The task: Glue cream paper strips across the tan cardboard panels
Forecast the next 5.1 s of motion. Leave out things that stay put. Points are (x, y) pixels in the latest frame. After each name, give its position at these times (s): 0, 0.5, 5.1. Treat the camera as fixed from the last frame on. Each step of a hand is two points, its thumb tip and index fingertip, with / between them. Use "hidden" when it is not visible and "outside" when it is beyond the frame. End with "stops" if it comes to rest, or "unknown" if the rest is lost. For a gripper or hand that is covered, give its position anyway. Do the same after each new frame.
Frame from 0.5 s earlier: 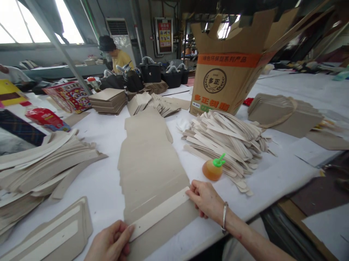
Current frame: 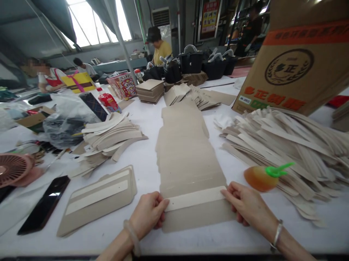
right hand: (222, 190)/(229, 200) (221, 189)/(230, 200) (228, 228)/(228, 230)

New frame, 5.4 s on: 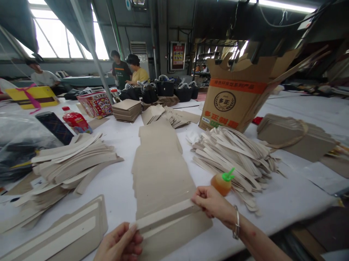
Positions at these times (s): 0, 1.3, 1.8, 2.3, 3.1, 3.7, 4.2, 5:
wide cream paper strip: (165, 212) (165, 212) (165, 212) (165, 212) (165, 212) (178, 228) (176, 227) (174, 226)
narrow cream paper strip: (168, 219) (167, 203) (165, 203) (165, 204) (171, 200) (176, 209) (173, 209) (168, 209)
tan cardboard panel: (172, 228) (172, 228) (172, 228) (172, 228) (172, 228) (179, 225) (178, 228) (175, 233)
tan cardboard panel: hidden hidden hidden hidden hidden hidden (167, 186) (189, 171)
right hand: (192, 199)/(197, 202) (192, 187)/(197, 195) (192, 188)/(196, 193) (193, 188)/(195, 188) (199, 199)/(183, 193) (185, 185)/(183, 181) (176, 176)/(176, 173) (208, 177)/(208, 179)

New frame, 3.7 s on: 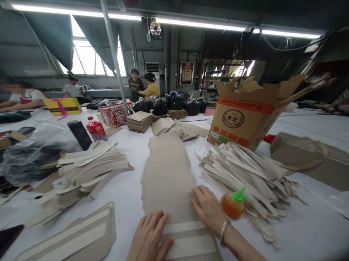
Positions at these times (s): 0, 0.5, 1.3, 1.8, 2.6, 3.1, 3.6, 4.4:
wide cream paper strip: (187, 246) (185, 245) (182, 243) (184, 244) (179, 245) stops
narrow cream paper strip: (183, 227) (180, 226) (175, 225) stops
tan cardboard panel: (187, 245) (186, 248) (184, 253) (184, 252) (181, 250) stops
tan cardboard panel: hidden (174, 201) (198, 186) (181, 177) stops
right hand: (194, 201)/(191, 196) (185, 190)/(184, 186) (218, 193)/(219, 195) (210, 179)/(208, 172) (213, 251)/(210, 239) (213, 251)/(210, 238) stops

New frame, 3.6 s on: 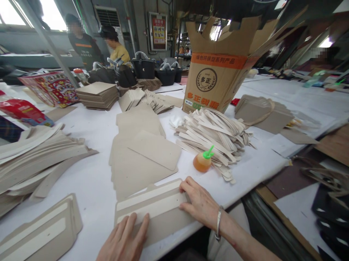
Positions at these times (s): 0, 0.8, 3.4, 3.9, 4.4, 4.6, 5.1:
tan cardboard panel: (155, 150) (155, 150) (153, 153) (143, 195) (152, 243) (159, 226) (155, 217)
left hand: (137, 235)/(148, 219) (168, 221)/(176, 205) unknown
right hand: (184, 205)/(181, 195) (183, 206)/(181, 196) (169, 158)/(174, 147) (167, 183)/(171, 184) (183, 219)/(180, 219) (176, 190)/(180, 195) (178, 182)/(186, 188)

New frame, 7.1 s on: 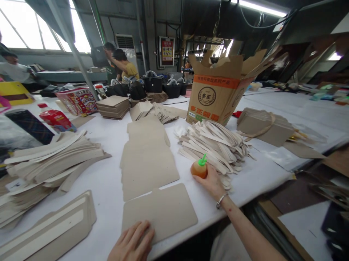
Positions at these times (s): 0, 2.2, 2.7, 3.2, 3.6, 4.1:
glue bottle with green nozzle: (200, 169) (193, 213) (193, 216) (198, 212) (151, 220) (107, 245)
right hand: (196, 175)/(200, 165) (210, 226)/(199, 208) (207, 229)/(198, 210) (212, 218)/(210, 196) (175, 216)/(180, 191) (150, 237)/(150, 209)

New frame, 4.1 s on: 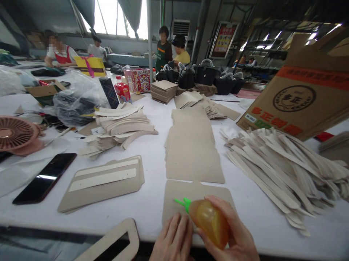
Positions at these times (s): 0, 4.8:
left hand: (195, 251)/(192, 226) (128, 147)/(125, 143)

